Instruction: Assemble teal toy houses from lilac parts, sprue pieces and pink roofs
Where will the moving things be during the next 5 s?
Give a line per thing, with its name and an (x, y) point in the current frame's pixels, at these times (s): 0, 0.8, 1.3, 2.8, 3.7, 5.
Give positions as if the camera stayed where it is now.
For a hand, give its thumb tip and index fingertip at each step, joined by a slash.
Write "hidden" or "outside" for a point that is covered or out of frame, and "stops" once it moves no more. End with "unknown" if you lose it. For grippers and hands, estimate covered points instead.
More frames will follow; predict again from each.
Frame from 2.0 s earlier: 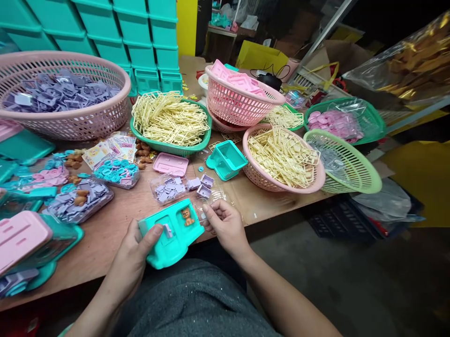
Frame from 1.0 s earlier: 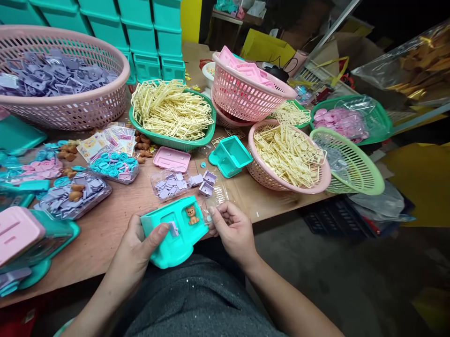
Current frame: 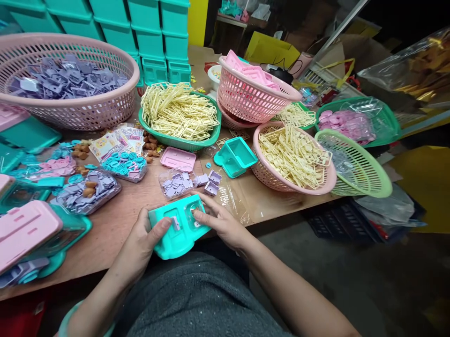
teal toy house with bear: (179, 226) (156, 230) (165, 231) (168, 233) (170, 233) (171, 238)
clear plastic window cover: (195, 214) (169, 218) (182, 218) (189, 216) hidden (193, 223)
lilac plastic bracket: (212, 188) (210, 188) (219, 213) (173, 232) (175, 237) (174, 250)
left hand: (173, 213)/(167, 210) (136, 220)/(144, 215) (146, 216)/(153, 214) (161, 224)/(156, 215) (166, 229)/(159, 215) (163, 239)/(158, 216)
right hand: (192, 214)/(188, 192) (210, 194)/(211, 191) (223, 210)/(209, 200) (172, 239)/(179, 241) (175, 245)/(180, 246) (183, 266)/(185, 262)

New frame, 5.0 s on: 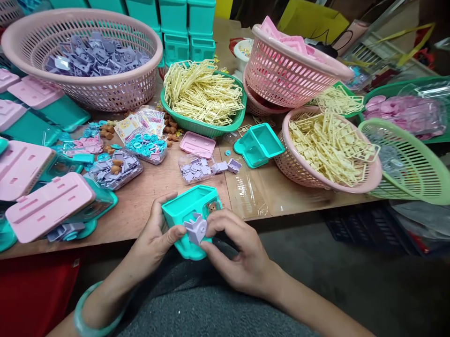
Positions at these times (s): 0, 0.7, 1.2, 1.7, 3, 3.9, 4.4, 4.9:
teal toy house with bear: (191, 218) (193, 218) (195, 211) (198, 214) (201, 214) (200, 213) (193, 203) (185, 213)
clear plastic window cover: (213, 207) hidden hidden hidden hidden hidden (209, 200) (204, 212)
lilac plastic bracket: (196, 229) (198, 230) (198, 235) (198, 238) (195, 241) (195, 237) (187, 213) (181, 228)
left hand: (185, 218)/(178, 197) (187, 221)/(180, 197) (198, 251)/(172, 188) (196, 245)/(173, 192) (191, 243)/(178, 195) (189, 244)/(178, 194) (181, 214)/(179, 192) (172, 217)/(170, 198)
right hand: (204, 245)/(206, 241) (204, 250)/(207, 232) (195, 250)/(206, 206) (202, 242)/(205, 221) (193, 244)/(190, 234) (202, 230)/(189, 231) (198, 205)/(201, 170) (196, 221)/(200, 186)

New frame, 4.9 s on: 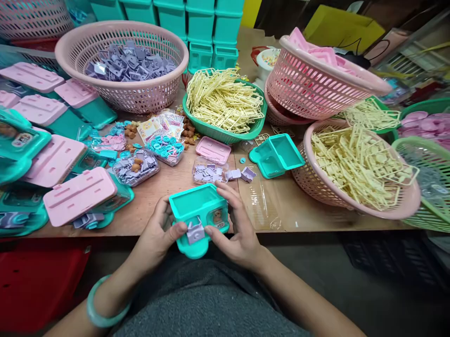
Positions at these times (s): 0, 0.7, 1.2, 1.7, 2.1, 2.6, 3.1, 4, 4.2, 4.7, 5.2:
teal toy house with bear: (199, 217) (189, 204) (190, 203) (188, 208) (187, 208) (180, 208) (179, 213) (178, 203) (178, 201) (184, 212) (187, 214)
clear plastic window cover: (219, 219) hidden hidden hidden hidden (201, 193) (203, 197) (197, 189) (196, 188) (205, 193) (209, 196)
lilac plastic bracket: (195, 232) (202, 222) (203, 221) (208, 222) (220, 213) (238, 202) (251, 215) (234, 205) (232, 203) (206, 209) (208, 216)
left hand: (187, 219)/(185, 200) (197, 237)/(177, 182) (197, 228)/(179, 184) (191, 235)/(183, 178) (190, 234)/(177, 178) (179, 217)/(173, 184) (174, 219)/(178, 190) (158, 194)/(174, 187) (156, 192)/(174, 187) (173, 213)/(182, 192) (185, 222)/(178, 188)
right hand: (210, 227)/(217, 192) (195, 229)/(199, 221) (200, 226)/(199, 219) (203, 228)/(203, 221) (219, 222)/(218, 217) (223, 213)/(228, 195) (207, 220)/(203, 218) (248, 213)/(234, 199) (236, 208)/(229, 202) (203, 220)/(204, 203) (206, 229)/(204, 207)

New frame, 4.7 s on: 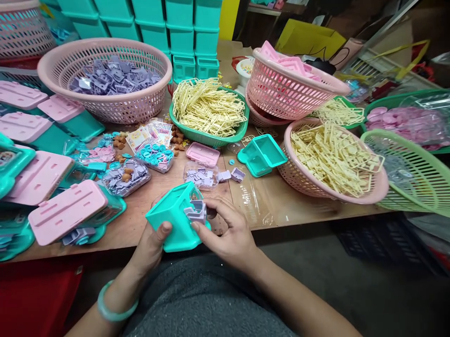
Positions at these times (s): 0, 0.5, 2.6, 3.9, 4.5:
teal toy house with bear: (176, 217) (179, 218) (186, 220) (190, 216) (194, 215)
clear plastic window cover: (197, 197) (200, 199) (206, 209) (209, 210) hidden
lilac plastic bracket: (197, 212) (199, 218) (211, 234) (202, 230) (204, 238)
left hand: (165, 219)/(175, 197) (178, 226)/(170, 195) (195, 248)/(170, 196) (187, 240)/(170, 200) (195, 249)/(175, 199)
right hand: (194, 223)/(195, 205) (198, 231)/(195, 210) (209, 247)/(208, 223) (198, 245)/(207, 230) (209, 247)/(207, 236)

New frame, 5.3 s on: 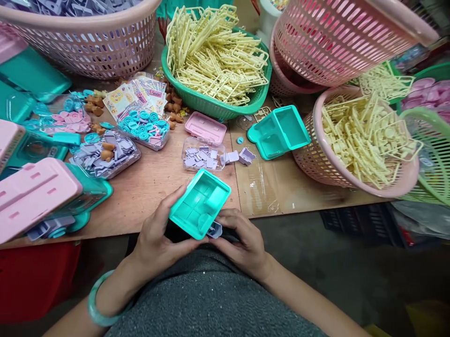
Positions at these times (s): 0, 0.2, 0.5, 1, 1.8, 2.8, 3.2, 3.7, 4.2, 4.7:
teal toy house with bear: (200, 204) (203, 205) (201, 205) (199, 208) (189, 210) (200, 221) (199, 206) (207, 205) (219, 209) (222, 212)
clear plastic window cover: hidden hidden hidden hidden (208, 202) (218, 210) (213, 196) (223, 193) (238, 194) (243, 196)
lilac plastic bracket: (214, 229) (215, 230) (214, 230) (209, 234) (177, 214) (190, 217) (185, 203) (200, 204) (223, 217) (228, 220)
small teal round knob: (240, 139) (240, 139) (240, 139) (240, 139) (240, 139) (240, 139) (239, 136) (238, 141) (231, 212) (233, 217)
left hand: (204, 235)/(186, 187) (205, 235)/(189, 188) (211, 245)/(172, 191) (205, 234)/(169, 195) (171, 216)/(162, 179) (182, 211)/(174, 181) (181, 198)/(176, 183) (189, 194)/(182, 193) (220, 210)/(194, 199) (227, 216)/(198, 205)
right hand: (210, 237)/(212, 226) (209, 238)/(210, 226) (219, 233)/(232, 182) (212, 234)/(207, 197) (201, 213)/(198, 167) (196, 227)/(206, 180) (244, 142)/(238, 140) (243, 144)/(238, 149) (243, 218)/(239, 225) (245, 226)/(236, 231)

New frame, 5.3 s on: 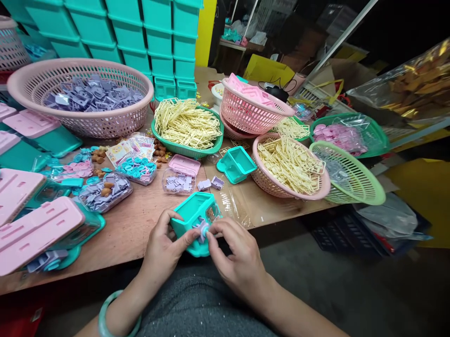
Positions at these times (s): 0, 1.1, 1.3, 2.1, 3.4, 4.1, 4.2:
teal toy house with bear: (195, 221) (204, 197) stops
lilac plastic bracket: (201, 229) (189, 219) (189, 219) (189, 219) hidden hidden hidden
small teal round knob: (205, 231) (188, 223) (188, 223) hidden hidden hidden hidden
empty teal toy house: (237, 165) (237, 165) (237, 165) (223, 195) (232, 201) stops
cream sprue of thin pieces: hidden hidden (207, 151) (209, 159) (248, 171) (222, 170) (214, 168)
cream sprue of chunky pieces: hidden hidden hidden hidden hidden (266, 150) (252, 158)
left hand: (201, 227)/(183, 225) (191, 153)/(179, 130) (208, 142)/(205, 137) (222, 156)/(212, 151) (246, 162)/(252, 158) (210, 147)/(220, 143) (201, 147)/(211, 142)
right hand: (212, 233)/(209, 240) (200, 133)/(194, 135) (219, 152)/(216, 145) (230, 163)/(226, 157) (285, 145)/(286, 143) (285, 149)/(277, 157) (267, 157)/(261, 165)

